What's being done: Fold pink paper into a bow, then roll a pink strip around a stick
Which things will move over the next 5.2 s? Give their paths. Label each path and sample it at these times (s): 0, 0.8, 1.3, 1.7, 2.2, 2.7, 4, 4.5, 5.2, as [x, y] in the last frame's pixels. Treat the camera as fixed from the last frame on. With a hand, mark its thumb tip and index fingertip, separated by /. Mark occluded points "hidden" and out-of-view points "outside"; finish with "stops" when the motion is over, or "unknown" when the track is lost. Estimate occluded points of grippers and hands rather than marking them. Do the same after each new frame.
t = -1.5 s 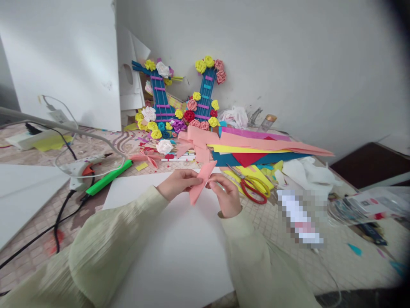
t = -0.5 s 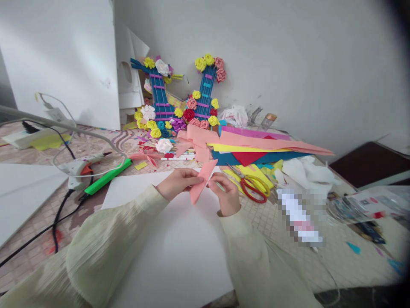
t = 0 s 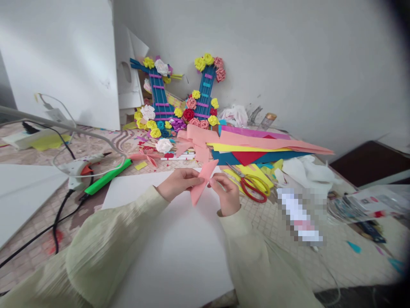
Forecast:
left hand: [207, 180]/[203, 183] [203, 177]/[199, 179] [205, 181]/[201, 186] [205, 178]/[200, 186] [205, 182]/[200, 189] [205, 179]/[196, 187] [199, 180]/[200, 183] [194, 189]/[195, 190] [194, 189]/[196, 189]
right hand: [211, 181]/[211, 183] [215, 182]/[210, 182] [214, 183]/[208, 183] [213, 183]/[209, 186] [212, 183]/[209, 186] [211, 182]/[208, 185] [218, 174]/[218, 174] [209, 181]/[209, 179] [205, 185]/[208, 178]

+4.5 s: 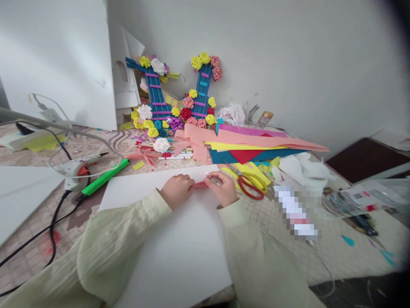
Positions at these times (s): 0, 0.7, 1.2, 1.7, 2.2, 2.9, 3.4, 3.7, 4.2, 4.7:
folded pink paper bow: [200, 185] [201, 186] [199, 187] [195, 186] [197, 180] [198, 174] [199, 175] stops
left hand: [192, 187]/[193, 188] [192, 187]/[194, 187] [192, 187]/[194, 189] [190, 188]/[192, 188] [191, 182]/[190, 185] [199, 177]/[197, 181] [200, 178]/[197, 182] stops
right hand: [207, 179]/[207, 177] [203, 183]/[206, 176] [200, 188]/[200, 181] [202, 187]/[200, 183] [208, 178]/[210, 172] [203, 178]/[201, 179] [202, 178]/[201, 181] stops

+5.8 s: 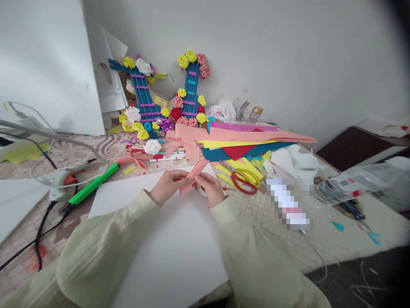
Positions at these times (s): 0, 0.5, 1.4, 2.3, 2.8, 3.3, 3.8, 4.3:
folded pink paper bow: [192, 176] [193, 178] [190, 182] [191, 188] [185, 179] stops
small white tape roll: [202, 189] hidden hidden [196, 197] [194, 197] [199, 193] [200, 191] [200, 188]
left hand: [194, 178]/[196, 180] [196, 180]/[195, 183] [194, 181]/[192, 184] [198, 187]/[196, 190] [189, 177]/[185, 182] stops
right hand: [196, 176]/[193, 176] [195, 178]/[195, 181] [201, 174]/[198, 171] [199, 176]/[198, 177] [193, 190]/[187, 186] [196, 184]/[191, 192] [195, 184]/[191, 191] [195, 181]/[192, 189]

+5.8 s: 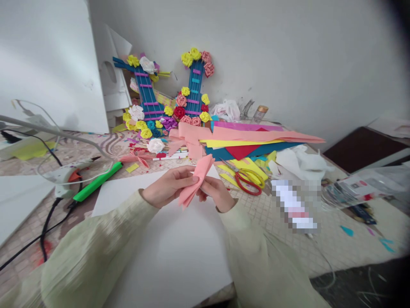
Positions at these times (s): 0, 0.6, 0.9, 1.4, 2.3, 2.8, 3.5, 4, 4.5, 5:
folded pink paper bow: [196, 181] [198, 180] [199, 179] [198, 176] [192, 169] [193, 172] [195, 173] [192, 171] [192, 171] [196, 173]
small white tape roll: hidden hidden hidden hidden hidden hidden [202, 189] [201, 181] hidden hidden
left hand: [200, 179]/[204, 174] [201, 178]/[191, 180] [201, 177]/[197, 179] [199, 173]/[199, 179] [195, 168]/[191, 175] [196, 169]/[192, 177] [198, 173]/[194, 178] [196, 170]/[192, 175] [196, 168]/[191, 176] [198, 170]/[194, 179]
right hand: [199, 181]/[197, 189] [200, 180]/[199, 186] [201, 178]/[200, 185] [201, 176]/[200, 183] [202, 177]/[204, 188] [202, 178]/[197, 178] [196, 185]/[197, 182] [200, 181]/[196, 181] [200, 180]/[195, 178] [200, 180]/[197, 177]

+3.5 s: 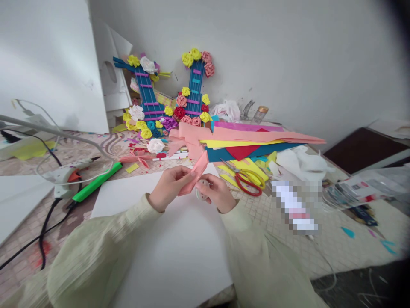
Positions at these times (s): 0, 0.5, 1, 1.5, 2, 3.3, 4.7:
small white tape roll: [202, 190] [202, 181] hidden hidden hidden hidden [208, 189]
left hand: [198, 174]/[194, 178] [196, 170]/[192, 176] [196, 169]/[191, 177] [199, 171]/[195, 180] [201, 174]/[199, 183] [202, 177]/[200, 178] [199, 177]/[195, 188]
right hand: [196, 185]/[197, 183] [200, 182]/[196, 182] [201, 181]/[195, 178] [201, 181]/[197, 178] [201, 181]/[199, 183] [201, 179]/[203, 175] [196, 188]/[200, 191]

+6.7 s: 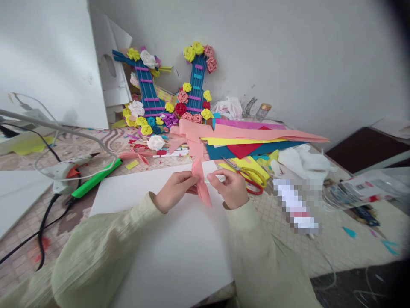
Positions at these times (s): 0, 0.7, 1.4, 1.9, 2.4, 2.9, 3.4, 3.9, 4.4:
left hand: [203, 176]/[202, 186] [203, 183]/[203, 183] [203, 180]/[202, 186] [202, 177]/[201, 184] [202, 174]/[203, 179] [202, 175]/[203, 181] [201, 173]/[202, 176] [199, 172]/[201, 175] [201, 174]/[205, 176]
right hand: [208, 176]/[211, 179] [205, 177]/[210, 179] [208, 175]/[212, 179] [215, 170]/[219, 175] [211, 175]/[215, 174] [212, 174]/[213, 178] [213, 173]/[207, 171] [208, 185]/[207, 177] [206, 178]/[209, 171]

